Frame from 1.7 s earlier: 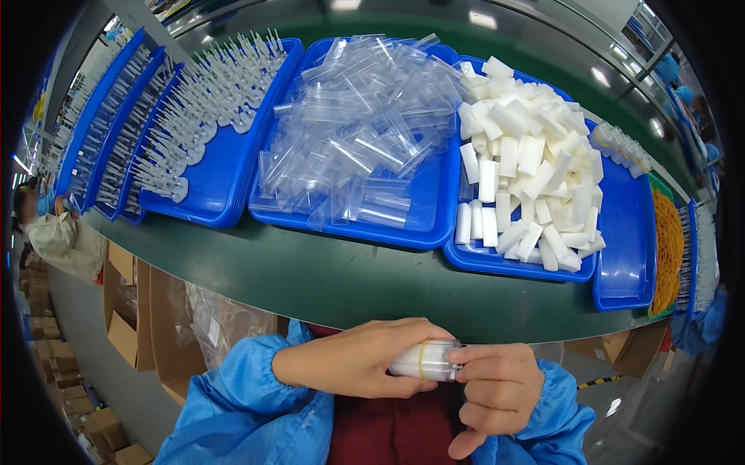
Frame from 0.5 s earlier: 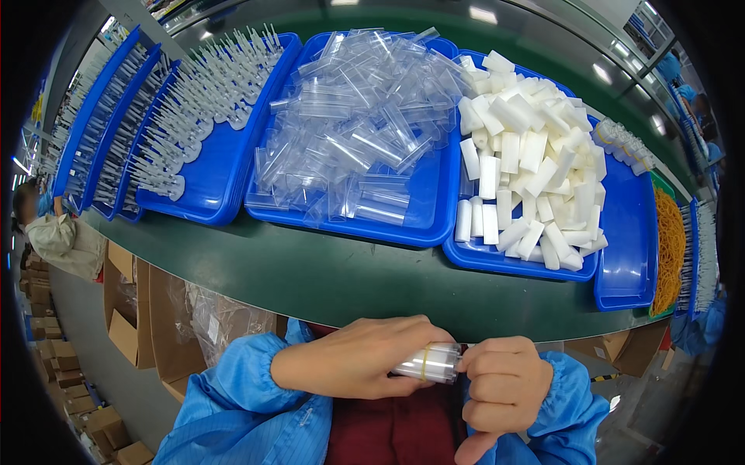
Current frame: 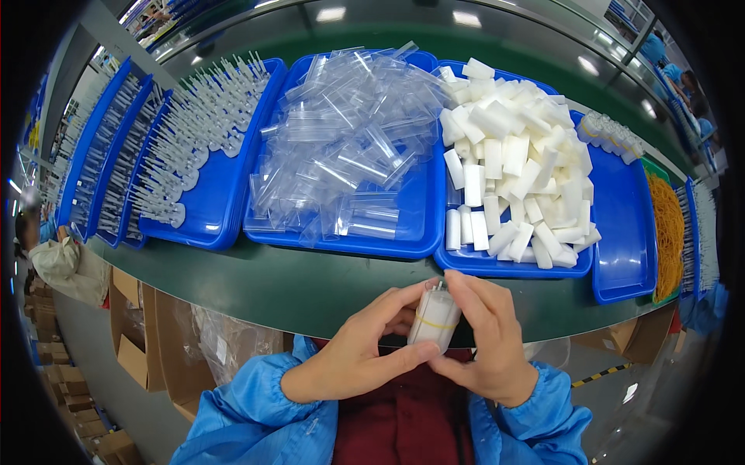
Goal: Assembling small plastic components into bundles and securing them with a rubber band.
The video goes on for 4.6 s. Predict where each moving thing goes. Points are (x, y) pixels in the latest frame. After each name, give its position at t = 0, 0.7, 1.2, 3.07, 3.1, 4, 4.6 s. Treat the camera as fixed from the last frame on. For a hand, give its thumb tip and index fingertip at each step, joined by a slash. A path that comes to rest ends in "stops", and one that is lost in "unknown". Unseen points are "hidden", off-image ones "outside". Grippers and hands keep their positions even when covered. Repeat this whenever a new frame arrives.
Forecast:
rubber-banded bundle of sleeved parts: (434, 322) (440, 342) (468, 335) (638, 164) stops
bunch of white plastic pins: hidden hidden hidden hidden hidden (182, 173) (409, 325)
white foam sleeve: hidden hidden hidden hidden hidden (506, 254) (466, 268)
left hand: (433, 355)/(431, 279) (424, 376)/(431, 301) (411, 364)/(435, 288) (392, 334)/(400, 307) (382, 335)/(389, 308) (201, 201)/(198, 194) (391, 365)/(409, 352)
right hand: (429, 346)/(447, 280) (440, 364)/(444, 296) (461, 350)/(464, 270) (520, 246)/(507, 228) (509, 248)/(496, 232) (507, 261)/(508, 233) (471, 264)/(470, 239)

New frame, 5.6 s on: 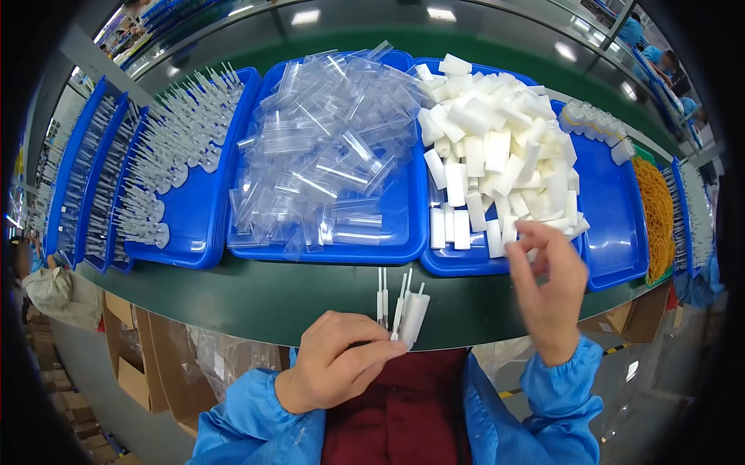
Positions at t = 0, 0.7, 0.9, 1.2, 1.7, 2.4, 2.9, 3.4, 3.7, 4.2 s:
bunch of white plastic pins: (396, 312) (416, 316) (413, 315) (407, 310) (406, 314) (414, 317) (410, 315) (405, 317) (404, 314) (416, 326)
white foam sleeve: (413, 319) (431, 320) (430, 320) (429, 324) (421, 320) (429, 319) (425, 326) (420, 321) (418, 317) (432, 330)
white foam sleeve: hidden (454, 263) (457, 256) (419, 314) (412, 311) (413, 313) (412, 313) (412, 313) (406, 309) (417, 322)
white foam sleeve: hidden hidden hidden (489, 252) (486, 253) (473, 272) (414, 310) (394, 310) (390, 307) (398, 319)
white foam sleeve: (476, 212) (476, 212) (476, 212) (476, 212) (476, 212) (476, 212) (476, 212) (476, 212) (473, 217) (447, 279)
left hand: (384, 348)/(399, 347) (398, 355)/(422, 348) (396, 356)/(420, 349) (391, 350)/(409, 338) (394, 351)/(407, 339) (399, 365)/(421, 346) (390, 351)/(402, 336) (385, 356)/(401, 344) (386, 356)/(413, 340) (396, 375)/(421, 354)
right hand: (508, 256)/(520, 225) (462, 259)/(455, 227) (460, 258)/(456, 231) (434, 316)/(426, 279) (493, 266)/(489, 235) (470, 276)/(471, 237) (428, 333)/(417, 302) (470, 270)/(471, 244) (474, 232)/(479, 199) (451, 280)/(461, 253)

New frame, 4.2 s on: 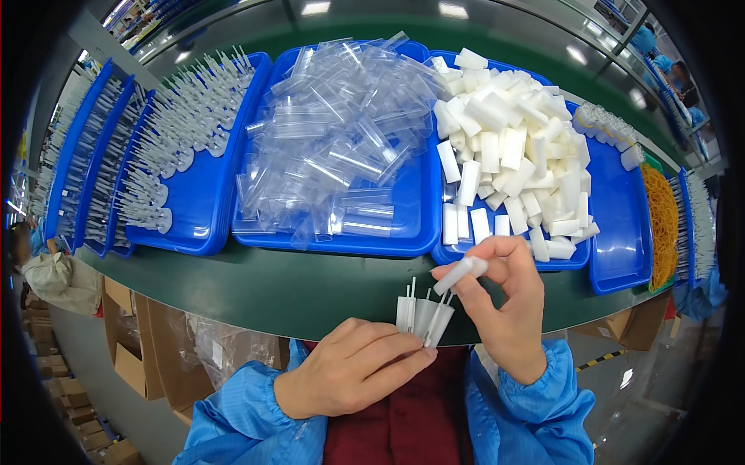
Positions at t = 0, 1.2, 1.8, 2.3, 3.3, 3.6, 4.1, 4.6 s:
bunch of white plastic pins: (423, 321) (421, 319) (417, 314) (412, 311) (425, 302) (432, 320) (427, 315) (423, 298)
white foam sleeve: (439, 325) (439, 327) (428, 334) (426, 315) (440, 304) (451, 326) (439, 335) (443, 311)
white foam sleeve: (424, 317) (423, 316) (414, 311) (407, 308) (428, 298) (436, 316) hidden hidden
white foam sleeve: (405, 314) (403, 312) (405, 300) (397, 307) (408, 296) (415, 317) (415, 304) hidden
white foam sleeve: (459, 274) (442, 289) (426, 324) hidden hidden hidden hidden hidden
white foam sleeve: (539, 244) (539, 244) (539, 244) (539, 240) (505, 246) (455, 275) (433, 324) hidden
left hand: (401, 371)/(427, 350) (396, 364)/(428, 352) (403, 350)/(405, 340) (396, 350)/(416, 334) (406, 339)/(437, 325) (410, 367)/(443, 352) (394, 351)/(413, 337) (409, 350)/(416, 318)
right hand: (461, 275)/(471, 248) (452, 286)/(446, 260) (435, 320)/(426, 298) (544, 258)/(551, 233) (515, 245)/(517, 222) (465, 268)/(462, 246) (440, 329)/(431, 307) (428, 324)/(441, 297)

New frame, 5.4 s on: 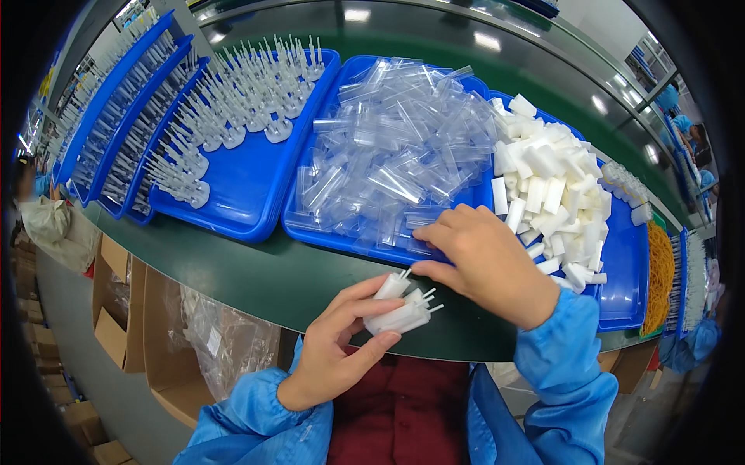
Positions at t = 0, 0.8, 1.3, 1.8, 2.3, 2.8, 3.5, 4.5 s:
bunch of white plastic pins: (398, 308) (419, 312) (421, 317) (426, 309) (443, 321) (440, 326) (404, 314) (438, 320)
clear plastic sleeve: (421, 236) (472, 307) (465, 328) (464, 300) (455, 324) (448, 330) (417, 320) (445, 332)
clear plastic sleeve: hidden (429, 218) (429, 218) (429, 218) (429, 218) (429, 218) (429, 218) (493, 310)
left hand: (398, 337)/(399, 303) (418, 335)/(422, 306) (423, 329)/(431, 314) (420, 334)/(430, 294) (437, 361)/(424, 289) (423, 348)/(429, 313) (399, 337)/(401, 308) (436, 345)/(442, 316)
right hand: (425, 262)/(428, 241) (461, 316)/(487, 285) (446, 340)/(484, 318) (458, 328)/(488, 268) (435, 342)/(469, 282) (432, 353)/(461, 299) (461, 252)/(445, 218) (454, 313)/(489, 296)

